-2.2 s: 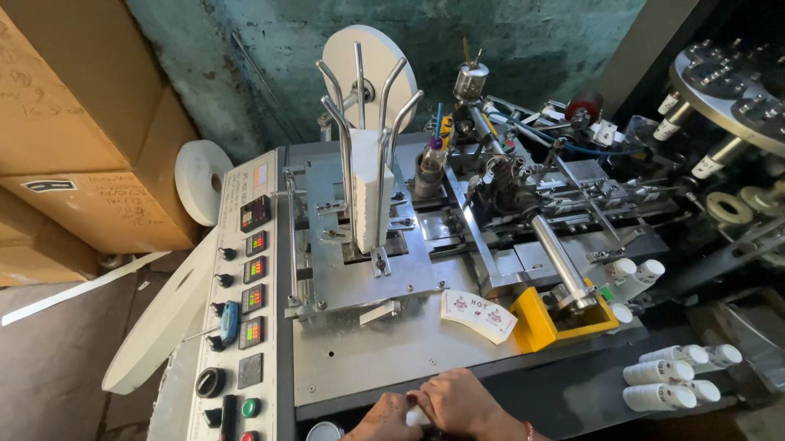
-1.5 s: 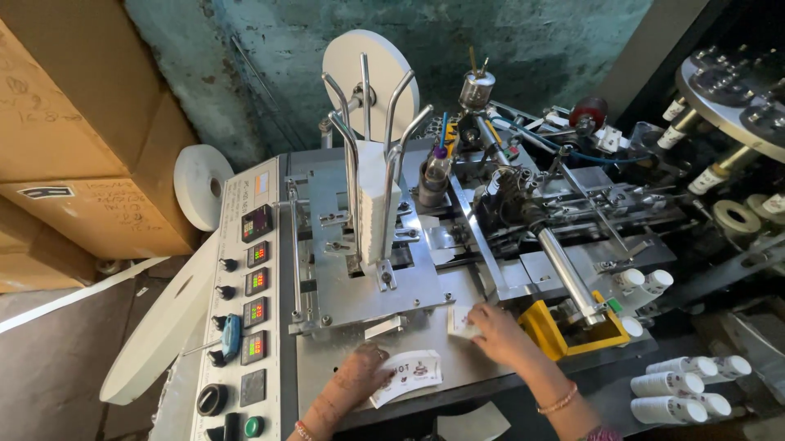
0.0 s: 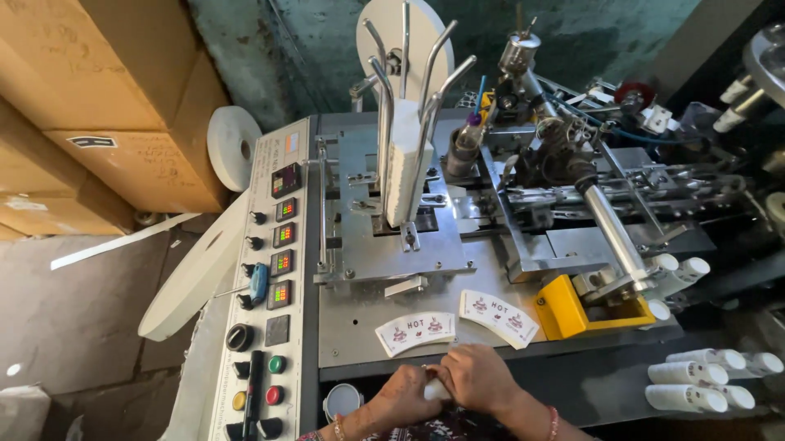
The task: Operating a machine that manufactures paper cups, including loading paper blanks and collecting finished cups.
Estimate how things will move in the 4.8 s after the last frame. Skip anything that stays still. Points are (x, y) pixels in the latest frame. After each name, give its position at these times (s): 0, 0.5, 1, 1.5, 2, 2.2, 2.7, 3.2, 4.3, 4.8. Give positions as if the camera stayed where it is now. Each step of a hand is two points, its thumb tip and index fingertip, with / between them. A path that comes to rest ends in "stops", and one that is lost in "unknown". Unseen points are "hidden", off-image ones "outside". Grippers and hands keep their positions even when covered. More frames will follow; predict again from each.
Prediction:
small bunch of paper cup blanks: (435, 388) (423, 323) (422, 339) hidden hidden hidden hidden hidden hidden hidden
small bunch of paper cup blanks: hidden hidden hidden (447, 370) (448, 391) (448, 399) (428, 376) (420, 334) hidden hidden
left hand: (441, 402)/(439, 385) (426, 336)/(414, 338) (413, 361)/(403, 329) (455, 378)/(453, 381) (450, 433)/(440, 417) (449, 423)/(441, 401) (431, 384)/(431, 373) (421, 357)/(408, 327) (447, 408)/(447, 397) (451, 421)/(445, 398)
right hand: (435, 372)/(452, 372) (438, 325)/(430, 309) (488, 334)/(485, 317) (469, 392)/(469, 373) (467, 416)/(457, 403) (459, 412)/(450, 389) (425, 361)/(441, 362) (439, 332)/(438, 317) (472, 405)/(469, 379) (459, 406)/(451, 385)

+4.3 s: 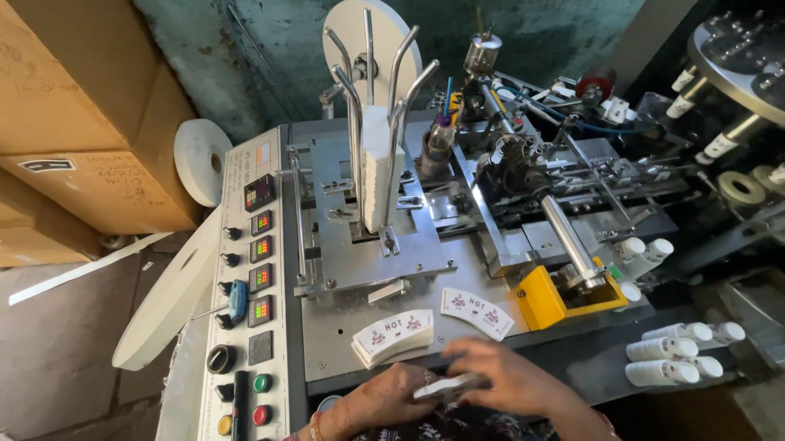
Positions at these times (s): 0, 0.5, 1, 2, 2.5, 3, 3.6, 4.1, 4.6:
thin stack of printed paper cup blanks: (477, 312) (477, 312) (477, 312) (471, 301) (441, 381) (426, 390) (405, 349) hidden hidden
small bunch of paper cup blanks: (446, 386) (433, 394) (414, 380) (407, 325) hidden hidden hidden hidden hidden
left hand: (435, 403)/(434, 392) (439, 416)/(432, 393) (418, 386)/(417, 374) (394, 330)/(386, 318) (425, 398)/(426, 394) (434, 413)/(425, 396) (412, 369)/(412, 364) (402, 372)/(388, 335) (399, 351)/(397, 315)
right hand: (458, 398)/(454, 373) (446, 400)/(436, 380) (409, 362)/(426, 362) (472, 327)/(480, 314) (451, 396)/(455, 375) (446, 399)/(436, 383) (402, 356)/(420, 341) (420, 360)/(416, 325) (429, 356)/(418, 315)

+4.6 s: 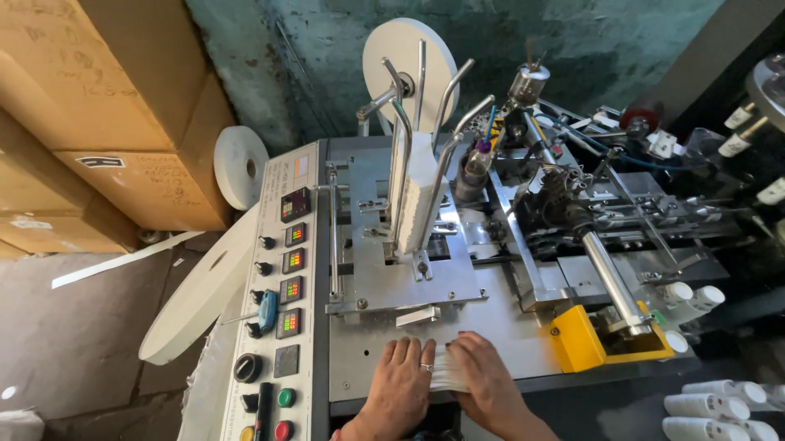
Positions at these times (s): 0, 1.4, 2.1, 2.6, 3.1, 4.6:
stack of printed paper cup blanks: (444, 369) (393, 284) (427, 163) (419, 134) hidden hidden
thick stack of printed paper cup blanks: (494, 435) (494, 435) (494, 435) (494, 435) (494, 435) outside
left hand: (424, 385)/(425, 347) (431, 300)/(413, 257) (356, 301)/(334, 251) (378, 340)/(380, 340) (417, 216)/(410, 223) (470, 439)/(455, 430)
right hand: (455, 393)/(447, 349) (425, 322)/(421, 307) (471, 223)/(488, 182) (437, 185)/(449, 165) outside/(522, 422) outside

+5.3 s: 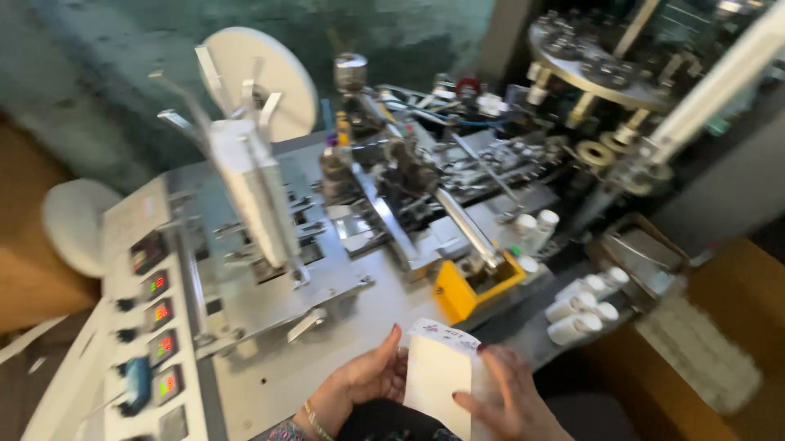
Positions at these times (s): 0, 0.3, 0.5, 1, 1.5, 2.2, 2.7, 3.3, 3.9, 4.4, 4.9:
thick stack of printed paper cup blanks: (442, 374) (412, 318) stops
stack of printed paper cup blanks: hidden hidden hidden hidden (407, 325) (379, 424) (376, 423) (369, 378) (327, 373) stops
small bunch of paper cup blanks: hidden hidden hidden hidden hidden hidden hidden hidden (366, 375) (353, 408) (342, 435)
left hand: (404, 337)/(429, 365) (386, 307)/(394, 307) (383, 314)/(368, 305) (348, 342)/(348, 342) (364, 365)/(373, 375) outside/(375, 439) (378, 434)/(381, 415) (353, 380)/(349, 373) (369, 386)/(371, 388) outside/(377, 437) outside/(362, 418)
right hand: (469, 406)/(459, 384) (445, 360)/(433, 350) (443, 360)/(438, 346) (407, 328)/(410, 312) (412, 352)/(416, 341) (401, 426)/(392, 414) (369, 405)/(389, 403) (391, 352)/(384, 336) (403, 380)/(397, 362) outside/(397, 429) (349, 429)/(368, 413)

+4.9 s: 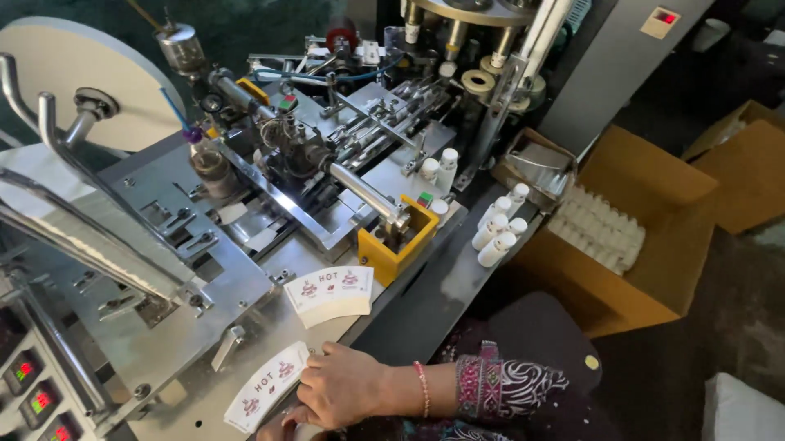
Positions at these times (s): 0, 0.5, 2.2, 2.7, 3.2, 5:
small bunch of paper cup blanks: (307, 431) (273, 393) hidden hidden hidden hidden
left hand: (332, 431)/(328, 404) (283, 400)/(285, 400) unknown
right hand: (305, 426)/(322, 403) (287, 400)/(283, 380) (338, 419)/(340, 409) (314, 411)/(328, 398) (283, 411)/(274, 395) (351, 420)/(350, 405)

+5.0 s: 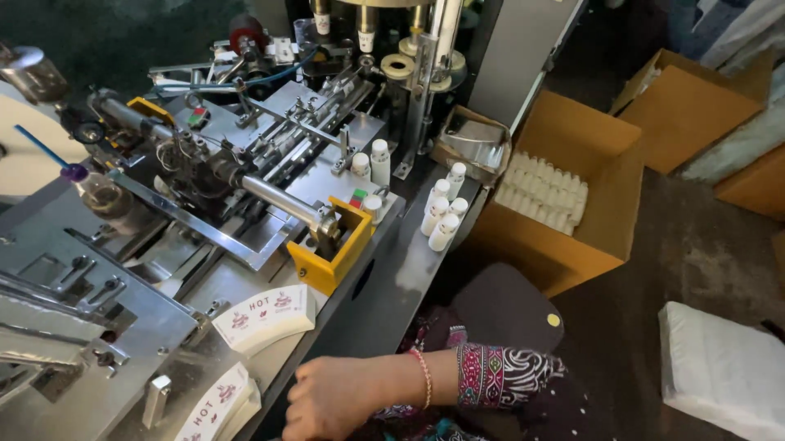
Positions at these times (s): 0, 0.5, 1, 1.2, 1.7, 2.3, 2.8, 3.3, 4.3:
stack of printed paper cup blanks: (218, 407) (218, 407) (218, 407) (218, 407) (218, 407) (218, 407) (218, 407) (218, 407) (263, 419)
small bunch of paper cup blanks: hidden hidden outside (211, 433) (246, 403) hidden hidden hidden hidden
small bunch of paper cup blanks: hidden hidden hidden hidden hidden (252, 413) outside (288, 437) hidden
right hand: outside/(307, 428) (295, 434)/(296, 421) outside/(286, 432) outside/(211, 419) (271, 340)/(268, 334) (292, 406)/(283, 399) (305, 437)/(298, 432) (264, 432)/(285, 408) (294, 423)/(257, 386)

